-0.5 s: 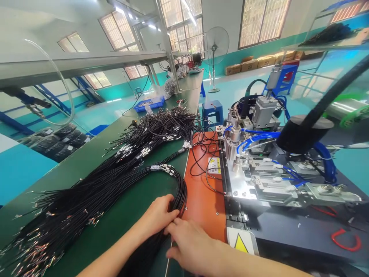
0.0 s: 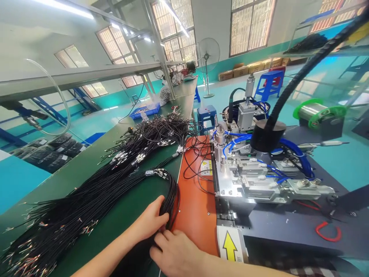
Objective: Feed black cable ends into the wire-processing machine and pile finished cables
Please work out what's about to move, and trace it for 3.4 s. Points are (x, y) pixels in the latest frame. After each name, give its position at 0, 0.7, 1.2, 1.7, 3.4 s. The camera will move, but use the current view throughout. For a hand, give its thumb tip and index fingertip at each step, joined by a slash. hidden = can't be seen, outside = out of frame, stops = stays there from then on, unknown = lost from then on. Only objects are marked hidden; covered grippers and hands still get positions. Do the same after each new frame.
single black cable: hidden (191, 208) (204, 230) (177, 228) hidden
curved bundle of black cables: (165, 215) (160, 212) (151, 222) (146, 226) (161, 217)
left hand: (168, 212)/(169, 204) (169, 218)/(169, 203) (193, 231)/(194, 242) (121, 234)/(141, 233) (160, 179)/(162, 174)
right hand: (157, 264)/(154, 253) (192, 236)/(193, 239) unknown

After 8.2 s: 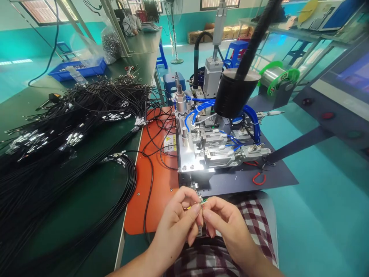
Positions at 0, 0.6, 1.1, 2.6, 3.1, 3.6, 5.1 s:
left hand: (201, 202)/(199, 204) (197, 199)/(196, 203) (196, 199)/(195, 205) (196, 200)/(195, 210) (196, 200)/(196, 212) (195, 200)/(196, 211) (193, 195)/(191, 202)
right hand: (203, 211)/(205, 220) (203, 201)/(205, 208) (198, 199)/(202, 207) (200, 198)/(201, 207) (201, 200)/(201, 206) (200, 204)/(202, 210) (191, 203)/(194, 210)

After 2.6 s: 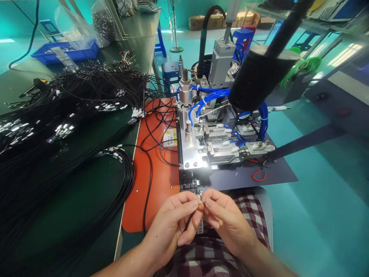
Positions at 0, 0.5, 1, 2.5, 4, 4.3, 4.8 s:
left hand: (200, 200)/(199, 210) (199, 200)/(200, 212) (198, 199)/(200, 211) (196, 194)/(194, 201) (197, 198)/(192, 206) stops
right hand: (205, 198)/(205, 207) (205, 200)/(205, 206) (205, 204)/(206, 209) (193, 203)/(196, 209) (196, 198)/(200, 203) (195, 198)/(199, 205) (204, 192)/(204, 195)

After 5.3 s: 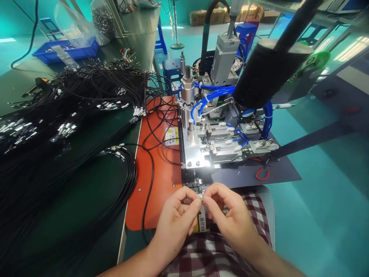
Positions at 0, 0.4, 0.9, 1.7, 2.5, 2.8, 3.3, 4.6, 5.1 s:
single black cable: (145, 209) (144, 210) (144, 210) (138, 188) (139, 185) stops
left hand: (204, 199)/(199, 207) (204, 198)/(199, 207) (207, 202)/(200, 211) (185, 187)/(197, 183) (185, 187)/(195, 182) (186, 187)/(195, 182) (187, 188)/(195, 182) (189, 189)/(195, 182) (186, 187)/(195, 182)
right hand: (206, 198)/(206, 207) (205, 195)/(204, 200) (203, 199)/(207, 209) (202, 178)/(207, 186) (202, 177)/(205, 184) (203, 177)/(206, 184) (203, 177)/(206, 185) stops

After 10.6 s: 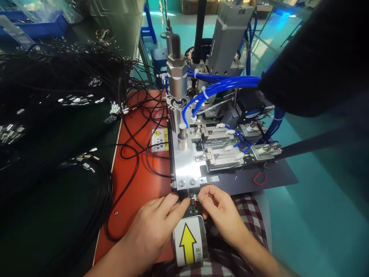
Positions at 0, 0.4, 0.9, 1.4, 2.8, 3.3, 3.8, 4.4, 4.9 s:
single black cable: (111, 211) (111, 211) (109, 213) (107, 215) (108, 216) (110, 215) (110, 215) (102, 227) (105, 221)
left hand: (174, 212)/(190, 200) (178, 214)/(189, 200) (177, 214)/(190, 200) (178, 214)/(189, 200) (178, 214)/(190, 200) (171, 220)/(190, 200) (181, 213)/(193, 199) (163, 241)/(164, 210) (159, 237)/(163, 206)
right hand: (199, 194)/(200, 202) (200, 193)/(201, 203) (198, 193)/(199, 200) (199, 197)/(199, 202) (200, 194)/(202, 203) (198, 191)/(201, 202) (197, 193)/(203, 204) (198, 196)/(203, 205) (218, 194)/(210, 200)

